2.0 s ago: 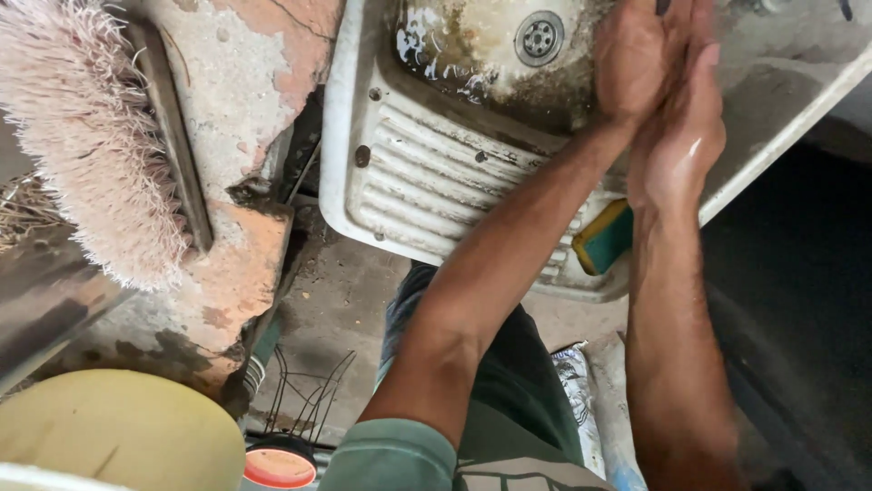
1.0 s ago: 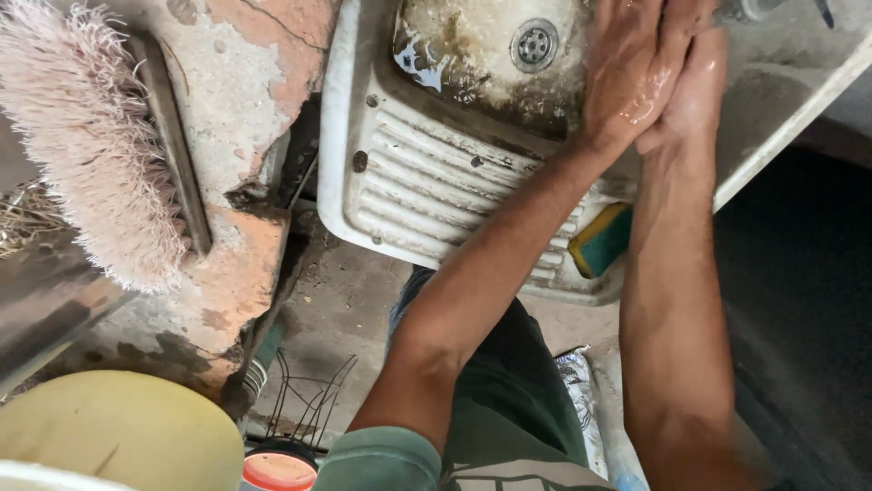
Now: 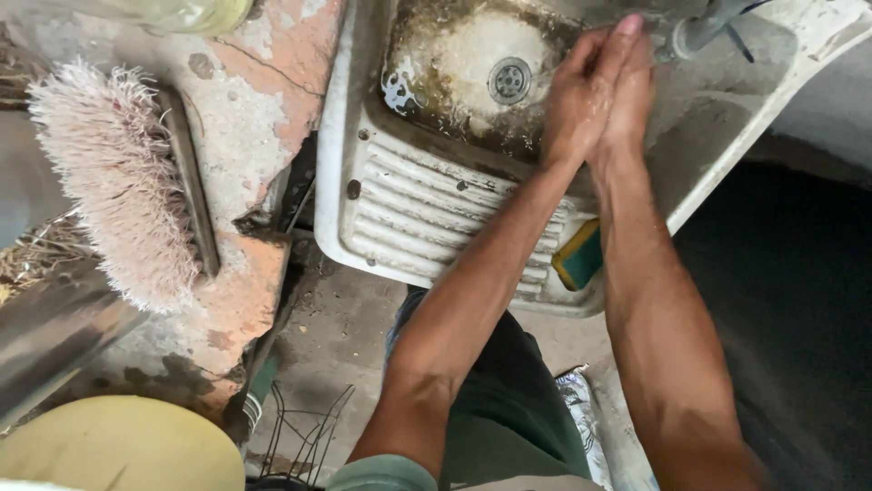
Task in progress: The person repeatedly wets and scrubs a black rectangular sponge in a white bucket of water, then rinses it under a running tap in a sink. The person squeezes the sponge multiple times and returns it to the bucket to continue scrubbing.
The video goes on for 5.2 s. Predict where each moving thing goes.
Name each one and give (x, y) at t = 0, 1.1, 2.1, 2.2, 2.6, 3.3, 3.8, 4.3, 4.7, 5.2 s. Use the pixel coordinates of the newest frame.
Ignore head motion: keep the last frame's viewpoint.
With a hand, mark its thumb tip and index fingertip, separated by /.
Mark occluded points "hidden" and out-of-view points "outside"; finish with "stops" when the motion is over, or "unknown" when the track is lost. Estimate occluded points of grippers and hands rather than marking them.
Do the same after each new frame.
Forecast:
black foam sponge: hidden (518, 61) (392, 437) outside outside outside outside outside outside outside
left hand: (625, 34)/(629, 42) (539, 85)/(483, 25) (371, 463)/(321, 368) outside/(292, 435) outside outside outside outside outside outside
right hand: (636, 30)/(610, 60) (669, 138)/(587, 105) outside/(626, 144) outside/(636, 165) (788, 393)/(440, 245) outside outside outside outside outside

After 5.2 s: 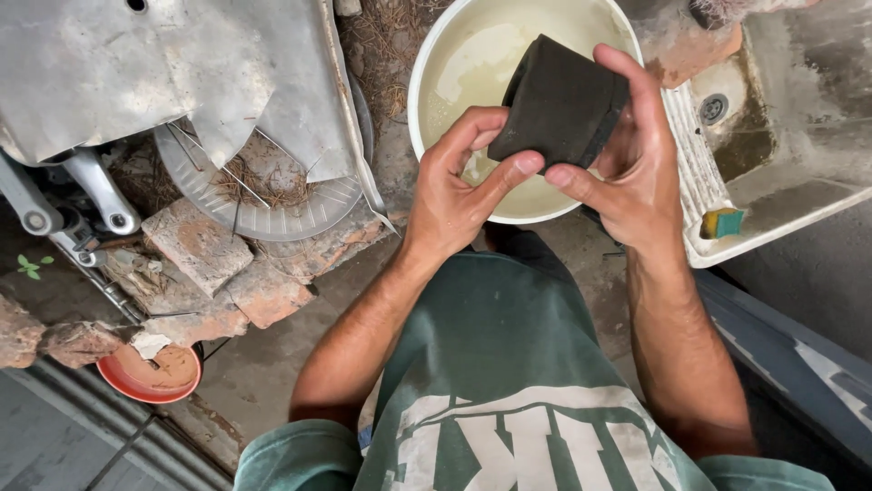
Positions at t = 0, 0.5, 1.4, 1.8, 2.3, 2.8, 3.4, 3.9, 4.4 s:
black foam sponge: (561, 106) (574, 82) (512, 94) (496, 109) (490, 92) (488, 101) (490, 86) (543, 93) (587, 100)
left hand: (539, 161)/(524, 127) (482, 130)/(473, 90) (444, 138)/(449, 134) (445, 137)/(449, 132) (453, 140)/(452, 129) (444, 136)/(448, 126) (440, 137)/(449, 126) (446, 135)/(449, 126) (451, 133)/(450, 120)
right hand: (554, 168)/(601, 52) (551, 130)/(612, 41) (511, 124)/(502, 57) (490, 156)/(479, 83) (497, 124)/(481, 75) (480, 126)/(465, 69) (478, 130)/(461, 66) (515, 99)/(544, 31) (545, 59)/(561, 67)

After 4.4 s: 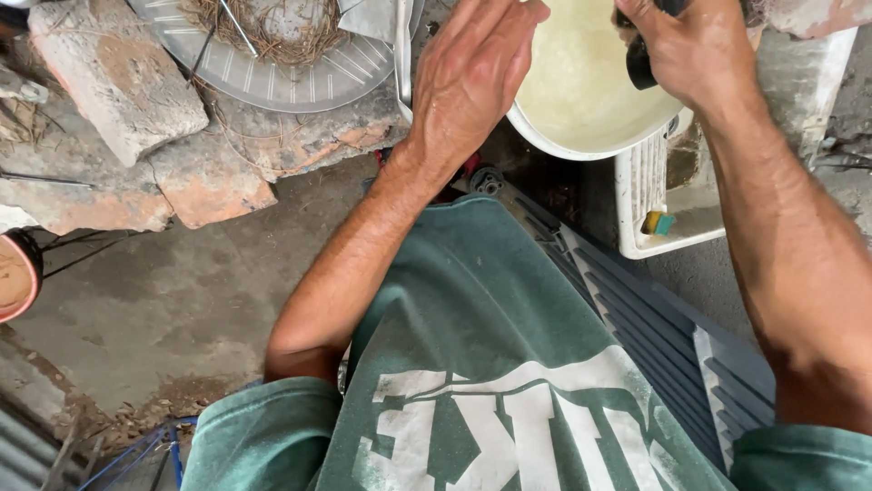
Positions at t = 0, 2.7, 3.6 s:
black foam sponge: (644, 48) hidden (615, 34)

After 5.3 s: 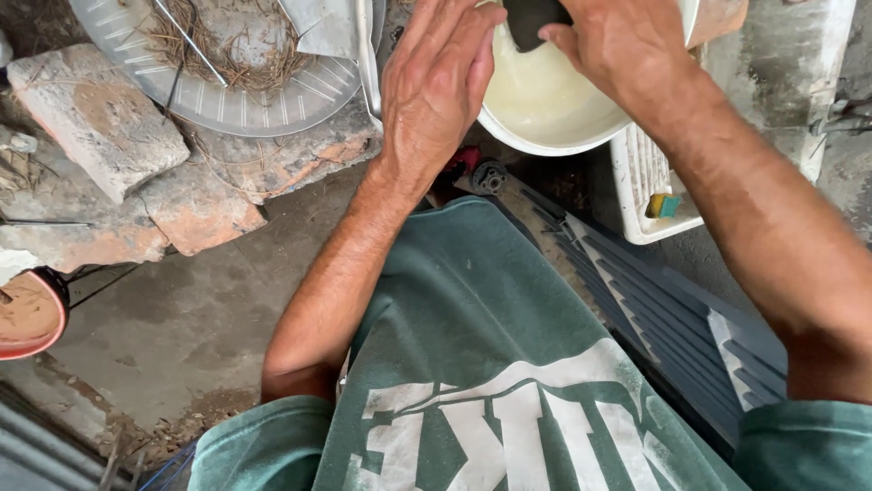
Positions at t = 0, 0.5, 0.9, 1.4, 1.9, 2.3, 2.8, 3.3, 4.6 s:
black foam sponge: hidden hidden hidden (553, 95) (580, 24) (620, 12) (640, 8) (640, 0) (628, 48)
left hand: (485, 27)/(498, 11) (487, 25)/(499, 9) (483, 30)/(496, 16) (488, 25)/(499, 15) (488, 25)/(503, 11) (490, 27)/(503, 12) (492, 26)/(506, 10) (504, 26)/(508, 10) (616, 88)/(614, 69)

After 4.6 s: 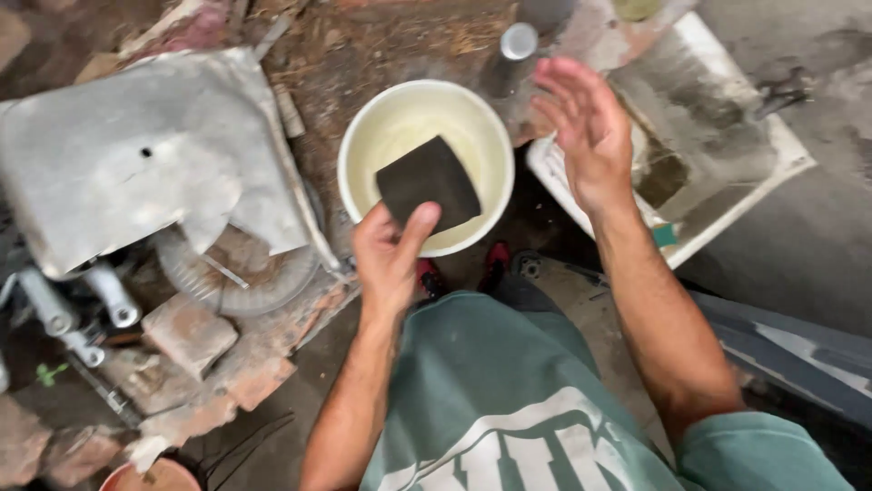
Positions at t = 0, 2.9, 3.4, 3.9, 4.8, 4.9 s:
black foam sponge: (428, 187) (403, 353) (521, 284) (479, 190) (437, 139) (443, 148)
left hand: (431, 210)/(431, 199) (390, 355)/(401, 337) (524, 278)/(525, 280) (509, 206)/(494, 220) (450, 157)/(430, 159) (460, 160)/(423, 165)

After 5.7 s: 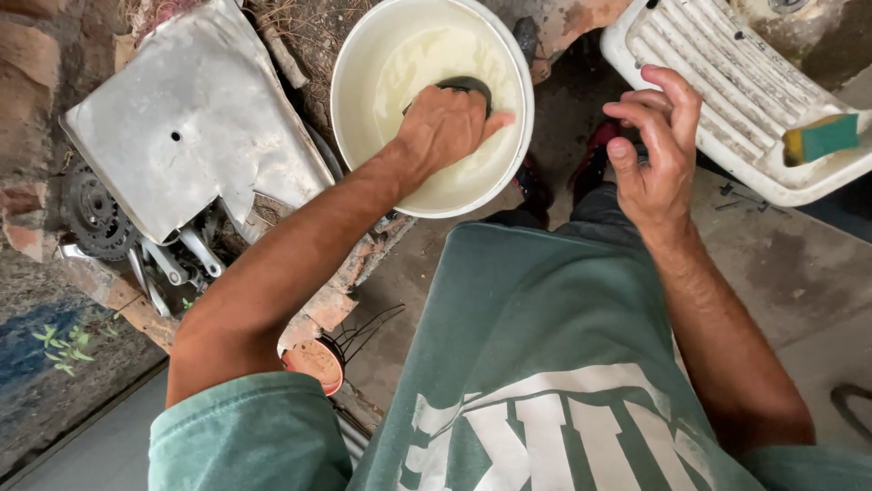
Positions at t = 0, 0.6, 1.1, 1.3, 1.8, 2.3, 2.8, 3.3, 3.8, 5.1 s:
black foam sponge: (463, 95) (454, 109) (489, 112) (482, 94) (454, 106) (457, 111) (461, 95) (475, 110) (472, 101) (460, 131)
left hand: (510, 120)/(466, 118) (466, 149)/(447, 94) (484, 127)/(497, 77) (453, 103)/(483, 82) (474, 98)/(448, 117) (485, 138)/(460, 61) (450, 97)/(455, 87) (503, 130)/(481, 69) (489, 131)/(474, 67) (478, 142)/(463, 96)
right hand: (619, 147)/(608, 108) (645, 154)/(629, 118) (650, 145)/(632, 115) (649, 146)/(631, 116) (643, 132)/(628, 103) (632, 133)/(614, 106) (640, 136)/(618, 110) (654, 131)/(631, 107) (643, 128)/(623, 102) (656, 133)/(628, 109)

